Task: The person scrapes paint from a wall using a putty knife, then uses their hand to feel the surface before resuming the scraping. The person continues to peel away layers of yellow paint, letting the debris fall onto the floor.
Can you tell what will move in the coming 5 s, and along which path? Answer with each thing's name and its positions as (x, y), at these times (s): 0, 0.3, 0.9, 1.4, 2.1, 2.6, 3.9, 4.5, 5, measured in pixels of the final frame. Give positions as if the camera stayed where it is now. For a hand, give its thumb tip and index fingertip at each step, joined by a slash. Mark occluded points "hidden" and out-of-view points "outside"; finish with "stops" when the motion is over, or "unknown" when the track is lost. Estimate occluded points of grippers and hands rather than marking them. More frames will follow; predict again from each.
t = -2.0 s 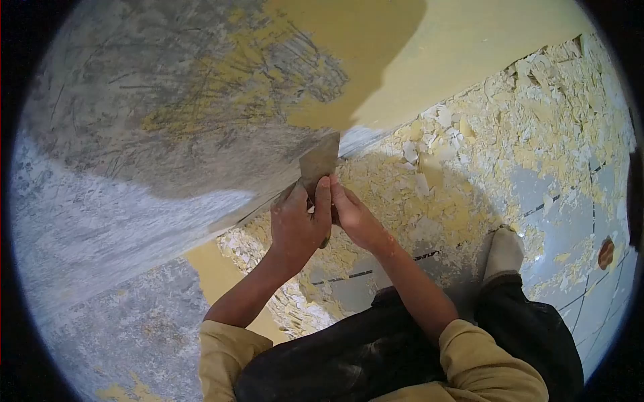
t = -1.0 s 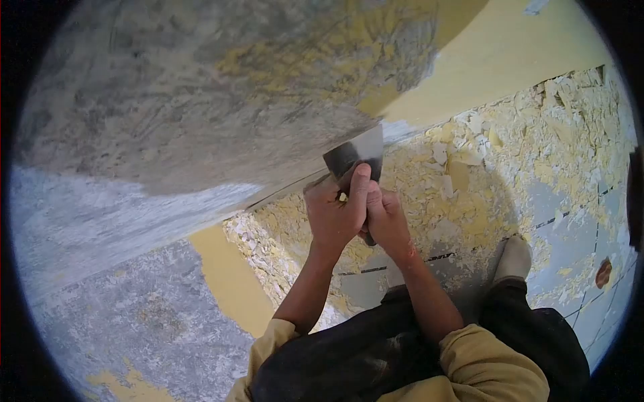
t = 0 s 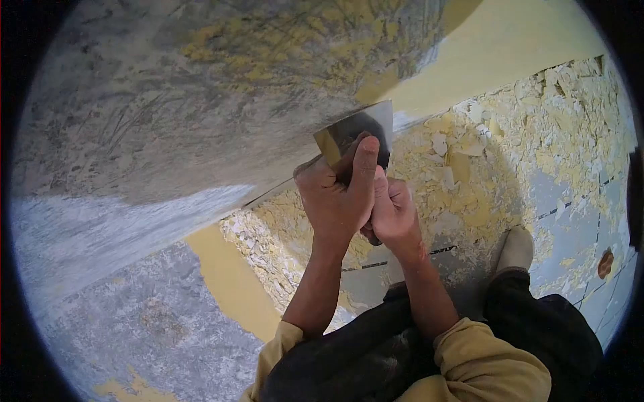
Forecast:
putty knife with black and yellow handle: (362, 164) (361, 164) (458, 168) (548, 228) (499, 386) (390, 270) (375, 156) (387, 155) (386, 155)
left hand: (373, 139)/(365, 137) (371, 144)/(368, 142) (473, 154)/(458, 158) (551, 260)/(548, 239) unknown
right hand: (368, 169)/(361, 208) (372, 168)/(361, 209) (448, 180)/(432, 195) (549, 219)/(509, 226) (518, 390)/(488, 379) (400, 265)/(382, 253) (368, 158)/(347, 177) (389, 154)/(364, 163) (391, 152)/(359, 166)

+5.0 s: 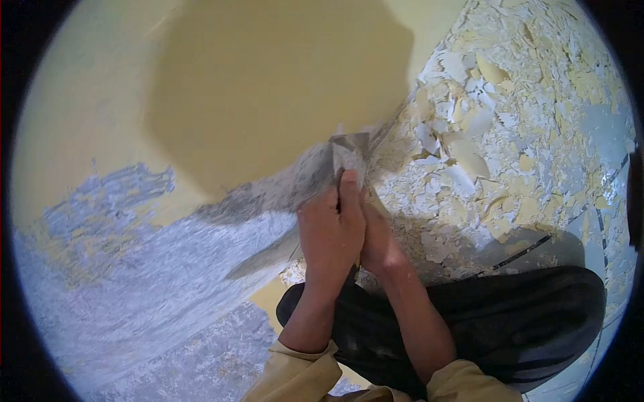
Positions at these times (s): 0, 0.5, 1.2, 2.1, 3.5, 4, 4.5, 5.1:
putty knife with black and yellow handle: (351, 193) (342, 198) (356, 190) (335, 205) (341, 200) (364, 188) (352, 199) (361, 190)
left hand: (354, 178)/(347, 197) (342, 184)/(339, 211) (355, 168)/(340, 194) (329, 182)/(330, 212) (343, 181)/(330, 204) (363, 162)/(358, 193) (347, 178)/(338, 198) (363, 164)/(354, 181)
right hand: (356, 186)/(329, 216) (349, 193)/(334, 239) (374, 176)/(349, 223) (352, 188)/(318, 234) (351, 186)/(327, 214) (377, 168)/(351, 193) (363, 183)/(336, 209) (374, 169)/(349, 204)

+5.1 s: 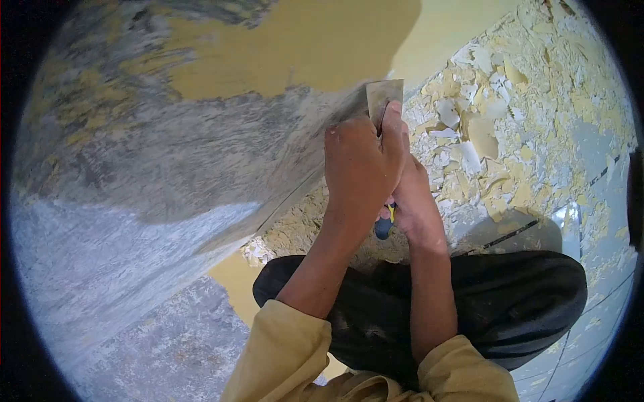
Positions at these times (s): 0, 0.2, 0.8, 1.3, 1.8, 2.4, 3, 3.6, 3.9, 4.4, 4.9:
putty knife with black and yellow handle: (384, 146) (376, 150) (372, 156) (382, 143) (362, 158) (377, 142) (370, 154) (385, 149) (381, 153) stops
left hand: (397, 118)/(377, 137) (388, 120)/(361, 151) (375, 138)/(365, 169) (388, 117)/(368, 151) (362, 136)/(344, 172) (383, 107)/(373, 137) (387, 135)/(358, 168) (385, 136)/(364, 178) (383, 135)/(362, 168) (383, 130)/(368, 166) (384, 116)/(370, 144)
right hand: (401, 128)/(366, 161) (404, 124)/(365, 158) (389, 135)/(370, 189) (406, 118)/(367, 163) (378, 134)/(357, 198) (399, 112)/(363, 159) (384, 135)/(360, 177) (396, 124)/(374, 172) (391, 131)/(380, 189) (388, 129)/(379, 181) (390, 127)/(369, 167)

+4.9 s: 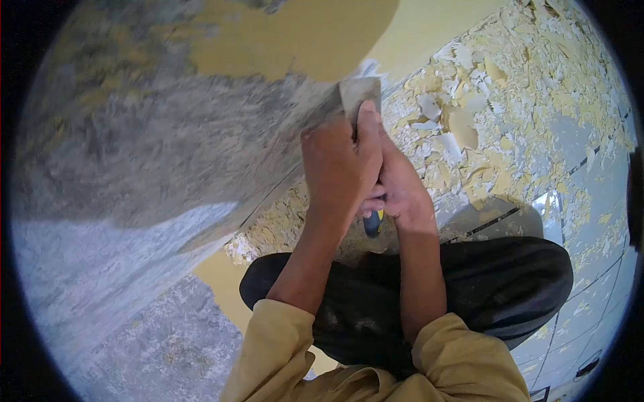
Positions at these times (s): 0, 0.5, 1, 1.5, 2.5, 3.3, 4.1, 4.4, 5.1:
putty knife with black and yellow handle: (366, 146) (365, 133) (372, 134) (389, 135) (382, 138) (389, 122) (380, 134) (376, 132) (379, 138)
left hand: (370, 107)/(356, 134) (366, 105)/(353, 124) (378, 93)/(371, 115) (413, 112)/(385, 134) (382, 111)/(371, 147) (395, 91)/(381, 115) (380, 102)/(374, 122) (375, 95)/(373, 108) (376, 109)/(376, 142)
right hand: (376, 118)/(355, 156) (368, 107)/(334, 125) (399, 91)/(366, 107) (407, 112)/(357, 128) (395, 109)/(366, 144) (412, 96)/(381, 136) (396, 104)/(378, 155) (395, 102)/(370, 154) (389, 111)/(369, 147)

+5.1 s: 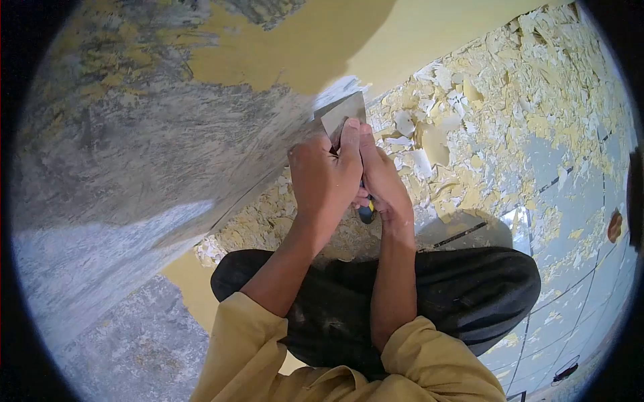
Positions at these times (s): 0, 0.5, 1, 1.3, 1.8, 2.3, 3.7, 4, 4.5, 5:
left hand: (352, 123)/(350, 154) (357, 123)/(351, 149) (358, 107)/(352, 130) (355, 122)/(347, 141) (354, 124)/(352, 147) (355, 118)/(349, 141) (349, 118)/(335, 137) (356, 110)/(345, 128) (354, 102)/(344, 116) (360, 95)/(350, 106)
right hand: (364, 125)/(342, 159) (366, 126)/(351, 164) (371, 116)/(340, 153) (364, 126)/(346, 165) (367, 127)/(356, 169) (366, 125)/(344, 158) (360, 124)/(334, 159) (365, 121)/(336, 153) (351, 127)/(332, 142) (370, 115)/(333, 150)

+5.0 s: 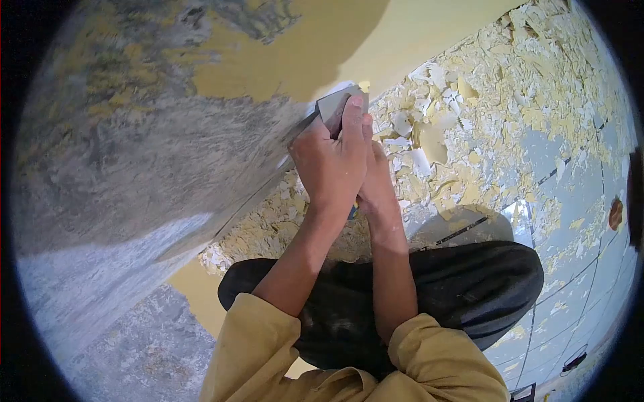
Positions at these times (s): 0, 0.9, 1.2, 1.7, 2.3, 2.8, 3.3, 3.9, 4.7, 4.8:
putty knife with black and yellow handle: (347, 143) (358, 145) (360, 142) (370, 129) (351, 147) (347, 146) (350, 151) (362, 132) (350, 151) (348, 153)
left hand: (357, 99)/(347, 110) (358, 127)/(353, 149) (360, 121)/(357, 136) (366, 109)/(363, 121) (347, 125)/(352, 147) (342, 121)/(347, 138) (343, 132)/(348, 141) (364, 111)/(365, 123) (342, 131)/(344, 134) (343, 133)/(344, 135)
right hand: (368, 118)/(333, 154) (365, 125)/(348, 163) (367, 121)/(351, 160) (378, 112)/(370, 141) (354, 132)/(357, 180) (352, 129)/(351, 177) (350, 136)/(355, 179) (369, 116)/(358, 167) (350, 134)/(349, 182) (349, 138)/(348, 185)

